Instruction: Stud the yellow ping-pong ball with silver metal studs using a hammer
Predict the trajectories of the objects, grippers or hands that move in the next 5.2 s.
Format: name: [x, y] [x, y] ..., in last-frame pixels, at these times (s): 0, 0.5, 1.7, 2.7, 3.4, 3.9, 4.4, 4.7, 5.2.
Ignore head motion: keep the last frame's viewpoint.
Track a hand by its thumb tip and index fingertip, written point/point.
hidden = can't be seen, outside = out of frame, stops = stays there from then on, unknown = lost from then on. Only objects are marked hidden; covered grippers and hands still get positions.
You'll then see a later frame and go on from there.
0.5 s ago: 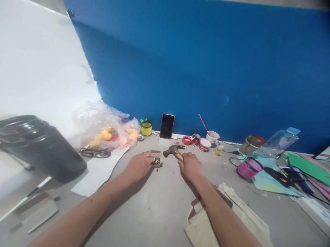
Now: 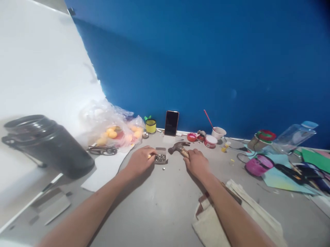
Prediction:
yellow studded ping-pong ball: [152, 156] hidden hidden [148, 161] [155, 163] [157, 158] [157, 159] [158, 159] [157, 162]
small silver metal stud: [164, 169] [164, 169] hidden [158, 159] [165, 161] [164, 161] [166, 158] [167, 158] [162, 162]
left hand: [153, 154]/[157, 156] [160, 160]/[159, 165] [158, 168]/[161, 170] [160, 162]/[157, 162] [157, 163]/[162, 158] [157, 159]/[161, 152] [158, 162]/[161, 153] [160, 163]/[162, 154] [162, 166]/[165, 160]
right hand: [186, 158]/[188, 156] [186, 158]/[189, 155] [186, 158]/[189, 155] [158, 162]/[158, 163] [163, 160]/[166, 160] [164, 161]/[165, 161] [166, 159]/[167, 159] [166, 158]/[168, 158] [162, 161]/[164, 163]

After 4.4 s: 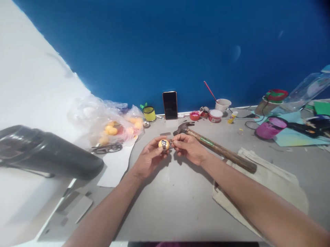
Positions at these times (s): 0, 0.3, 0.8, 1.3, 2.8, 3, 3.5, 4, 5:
yellow studded ping-pong ball: [163, 145] [164, 145] [164, 148] [164, 150] [164, 150] [164, 150] [164, 148] [155, 149] [155, 151]
claw hammer with wooden handle: [212, 146] [212, 146] [212, 146] [212, 146] [212, 146] [212, 146] [212, 145] [204, 134] [192, 142]
small silver metal stud: [173, 143] [173, 142] [170, 147] [169, 149] [167, 149] [167, 148] hidden hidden hidden
left hand: [165, 148]/[166, 139] [168, 148]/[167, 139] [170, 151]/[172, 144] [171, 152]/[170, 149] [169, 151]/[168, 150] [170, 151]/[170, 149] [172, 150]/[170, 143] [164, 150]/[161, 147] [161, 150]/[162, 148]
right hand: [172, 143]/[173, 143] [172, 142]/[174, 142] [169, 146]/[171, 147] [168, 150]/[171, 150] [168, 149]/[170, 150] [168, 148]/[170, 150] [188, 137]/[191, 131] [190, 127]/[192, 121] [176, 139]/[175, 132]

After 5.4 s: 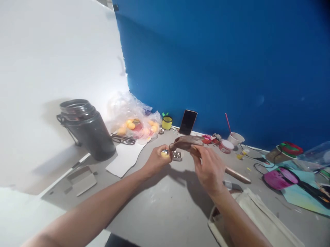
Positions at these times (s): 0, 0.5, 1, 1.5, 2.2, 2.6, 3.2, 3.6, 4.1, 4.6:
yellow studded ping-pong ball: [165, 154] [171, 150] [164, 149] [165, 147] [164, 148] [165, 150] [166, 152] stops
claw hammer with wooden handle: [207, 161] [218, 170] [220, 173] stops
left hand: [173, 157]/[172, 155] [176, 157]/[176, 146] [166, 155]/[169, 148] [168, 154]/[169, 144] [168, 153]/[167, 146] [171, 154]/[170, 150] [170, 156]/[171, 153] stops
right hand: [193, 152]/[193, 148] [202, 155]/[202, 153] [190, 154]/[187, 154] [180, 153]/[175, 152] [177, 149]/[175, 148] [173, 151]/[174, 149] [176, 148]/[178, 146] [177, 147]/[178, 147] [177, 147]/[181, 146] [173, 147]/[176, 148]

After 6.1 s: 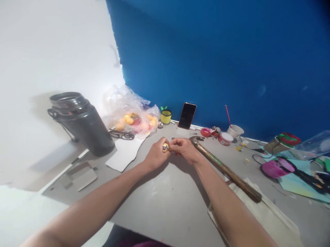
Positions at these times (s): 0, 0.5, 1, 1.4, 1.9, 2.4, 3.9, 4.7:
yellow studded ping-pong ball: [166, 148] [166, 147] [166, 148] [165, 148] [164, 146] [162, 142] hidden [168, 142]
claw hammer with wooden handle: [220, 165] [220, 165] [220, 165] [220, 165] [220, 165] [219, 165] [205, 146] [225, 160]
left hand: [169, 151]/[168, 149] [170, 151]/[168, 149] [169, 151]/[168, 149] [169, 151]/[166, 149] [170, 149]/[168, 146] [170, 147]/[167, 140] unknown
right hand: [168, 147]/[170, 148] [168, 147]/[170, 149] [168, 148]/[170, 150] [166, 147]/[169, 150] [175, 137]/[175, 141] [197, 151]/[200, 147] [181, 137]/[182, 133] [198, 146]/[200, 147]

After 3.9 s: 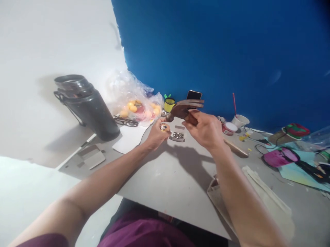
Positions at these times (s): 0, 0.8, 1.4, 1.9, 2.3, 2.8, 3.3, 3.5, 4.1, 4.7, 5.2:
yellow studded ping-pong ball: hidden [170, 130] [165, 126] [167, 130] [169, 130] [170, 130] [168, 129] [167, 130] [167, 131] [167, 133] [167, 134]
claw hammer with wooden handle: [207, 130] [226, 148] [220, 147] stops
small silver metal stud: hidden hidden hidden hidden hidden hidden hidden hidden [179, 130] [173, 132] [171, 133]
right hand: [184, 124]/[184, 121] [200, 135]/[202, 136] [195, 130]/[196, 130] [177, 136]/[176, 136] [177, 135]/[176, 135] [178, 135]/[176, 135] [178, 133]/[176, 134] [178, 132]/[176, 133] [180, 131]/[178, 131] [173, 131]/[174, 131] [170, 134]/[171, 134]

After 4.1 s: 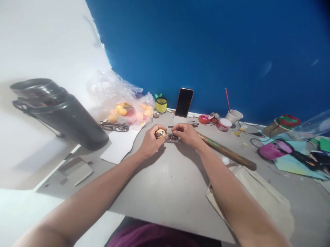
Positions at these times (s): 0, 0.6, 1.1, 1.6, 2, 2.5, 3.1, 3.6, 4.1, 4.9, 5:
claw hammer with wooden handle: [217, 146] [217, 146] [217, 146] [217, 146] [217, 146] [217, 146] [217, 146] [218, 146] [219, 130] [208, 128] [209, 129]
small silver metal stud: [173, 132] [166, 135] [164, 136] [164, 136] [163, 137] [164, 137] [164, 134] hidden hidden hidden hidden
left hand: [165, 137]/[166, 133] [166, 137]/[163, 136] [166, 138]/[163, 138] [165, 139]/[163, 139] [164, 139]/[162, 138] [162, 140]/[161, 139] [164, 138]/[163, 138] [168, 138]/[165, 132] [163, 135]/[160, 125] [162, 136]/[159, 121] [162, 137]/[158, 119]
right hand: [174, 132]/[172, 132] [165, 134]/[167, 134] [162, 137]/[164, 137] [162, 138]/[164, 137] [161, 138]/[164, 137] [161, 139]/[164, 139] [163, 133]/[166, 134] [192, 136]/[196, 134] [192, 118]/[195, 112] [177, 125]/[174, 119] [176, 126]/[174, 120]

